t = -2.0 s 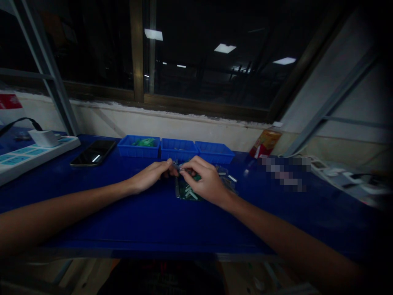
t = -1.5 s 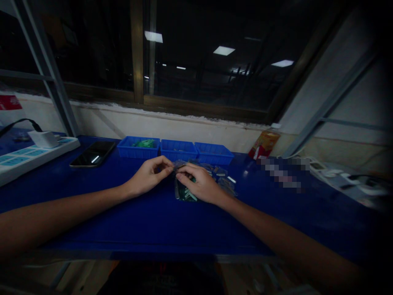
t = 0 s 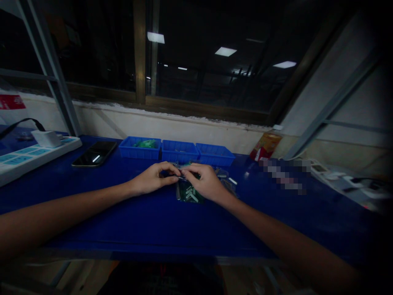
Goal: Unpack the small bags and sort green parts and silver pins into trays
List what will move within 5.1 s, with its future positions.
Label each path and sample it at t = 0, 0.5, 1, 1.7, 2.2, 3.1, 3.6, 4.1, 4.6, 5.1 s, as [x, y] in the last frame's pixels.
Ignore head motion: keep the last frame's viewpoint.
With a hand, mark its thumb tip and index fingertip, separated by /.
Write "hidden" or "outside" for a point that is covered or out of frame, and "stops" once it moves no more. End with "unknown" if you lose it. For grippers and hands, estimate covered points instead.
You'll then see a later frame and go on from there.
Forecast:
small clear plastic bag: [181, 173] [176, 173] [181, 169] [175, 169] [176, 168] [173, 170] [175, 163] [177, 172] [180, 169] [177, 171]
left hand: [177, 179]/[179, 176] [177, 170]/[174, 174] [175, 173]/[176, 171] [171, 161]/[175, 175] [173, 168]/[171, 168] [169, 159]/[175, 173] [171, 162]/[170, 163] [173, 167]/[176, 169] [172, 158]/[172, 175] [175, 172]/[172, 171]
right hand: [183, 171]/[179, 175] [180, 178]/[173, 174] [186, 163]/[185, 176] [184, 174]/[176, 172] [184, 173]/[178, 174] [183, 174]/[181, 176] [193, 174]/[185, 179] [183, 167]/[183, 175] [189, 169]/[185, 169] [183, 172]/[180, 175]

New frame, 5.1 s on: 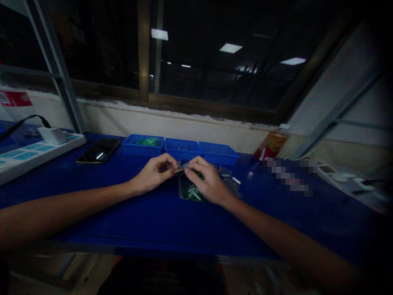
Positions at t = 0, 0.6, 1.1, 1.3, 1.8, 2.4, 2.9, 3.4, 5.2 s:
small clear plastic bag: [181, 169] [184, 168] [179, 168] [180, 171] [222, 143] hidden hidden hidden hidden
small clear bag with silver pin: hidden hidden hidden hidden [177, 166] [178, 168] [181, 173] [179, 174] [182, 176]
left hand: [178, 170]/[176, 169] [179, 171]/[183, 172] [180, 172]/[175, 170] [179, 172]/[176, 175] [180, 186]/[186, 186] [179, 176]/[179, 173] [180, 175]/[180, 174] [178, 176]/[175, 180] [179, 180]/[180, 177]
right hand: [186, 171]/[183, 173] [190, 170]/[186, 170] [184, 174]/[180, 170] [183, 169]/[181, 174] [226, 145]/[226, 137] [179, 184]/[177, 176] [184, 176]/[187, 180] [182, 180]/[181, 176] unknown

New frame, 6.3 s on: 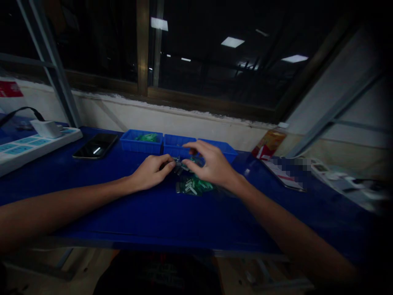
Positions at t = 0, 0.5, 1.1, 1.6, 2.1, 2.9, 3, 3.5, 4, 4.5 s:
left hand: [176, 163]/[173, 169] [176, 165]/[173, 171] [175, 164]/[176, 163] [176, 168]/[178, 161] [174, 162]/[174, 164] stops
right hand: [189, 155]/[189, 144] [179, 169]/[179, 168] [177, 171]/[177, 163] [181, 165]/[179, 165] [179, 167]/[178, 163] [176, 168]/[178, 166] [176, 168]/[178, 169] [178, 166]/[179, 169] [179, 165]/[180, 171] [179, 166]/[178, 165]

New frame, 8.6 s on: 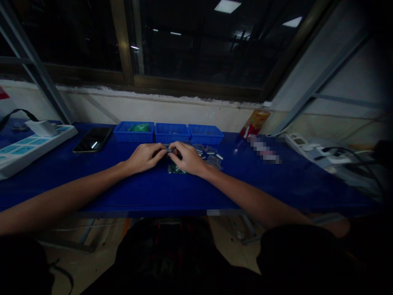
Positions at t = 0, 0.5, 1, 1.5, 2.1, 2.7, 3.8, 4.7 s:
small clear bag with silver pin: [169, 150] [187, 134] [197, 133] [190, 128] hidden hidden hidden hidden
right hand: [170, 154]/[169, 151] [188, 135]/[188, 135] [196, 132]/[196, 132] [188, 129]/[189, 128] [181, 142]/[182, 140] [169, 157]/[167, 154] [172, 156]/[171, 154] [170, 156]/[170, 154]

